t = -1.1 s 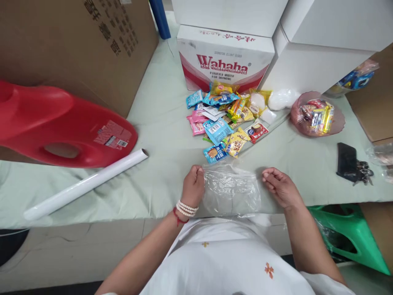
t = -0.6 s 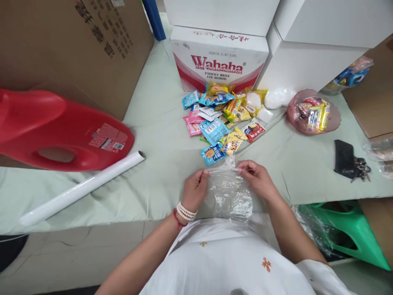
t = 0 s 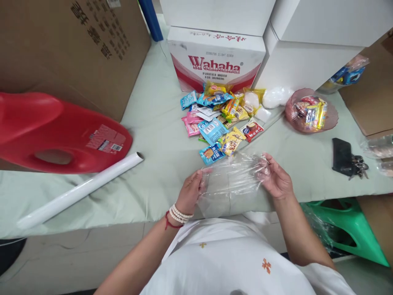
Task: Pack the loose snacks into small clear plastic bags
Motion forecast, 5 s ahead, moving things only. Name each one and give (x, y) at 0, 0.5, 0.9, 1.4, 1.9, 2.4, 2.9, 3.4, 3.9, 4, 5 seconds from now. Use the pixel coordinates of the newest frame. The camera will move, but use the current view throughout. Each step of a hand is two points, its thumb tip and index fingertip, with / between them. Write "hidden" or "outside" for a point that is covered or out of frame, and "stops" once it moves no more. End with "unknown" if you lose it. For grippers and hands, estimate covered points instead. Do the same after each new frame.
clear plastic bag: (232, 184) (241, 188) (239, 187) (239, 187) (239, 187) (239, 187) (239, 187) (239, 187) (243, 189) (243, 190) (239, 176)
yellow snack packet: (232, 141) (232, 141) (232, 141) (231, 139) (241, 138) (234, 179) (236, 181) (240, 181) (242, 180) stops
left hand: (203, 170)/(212, 172) (219, 187)/(228, 180) (221, 194)/(223, 174) (223, 199)/(222, 173) (222, 199)/(219, 169) (222, 197)/(216, 168) (212, 191)/(214, 172) (204, 189)/(213, 177) (214, 210)/(223, 202) (214, 206)/(222, 201) (239, 190)/(248, 182)
right hand: (269, 165)/(263, 157) (264, 165)/(267, 162) (256, 149)/(247, 142) (238, 142)/(230, 132) (246, 147)/(240, 132) (241, 187)/(233, 170) (238, 187)/(228, 175) (242, 187)/(233, 174) (266, 214)/(259, 201) (267, 211)/(259, 202) (243, 159)/(241, 160)

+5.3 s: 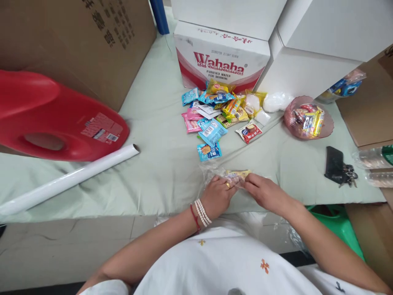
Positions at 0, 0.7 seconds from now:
left hand: (231, 191)/(241, 185) (221, 184)/(216, 187)
right hand: (245, 186)/(239, 188) (240, 191)/(230, 187)

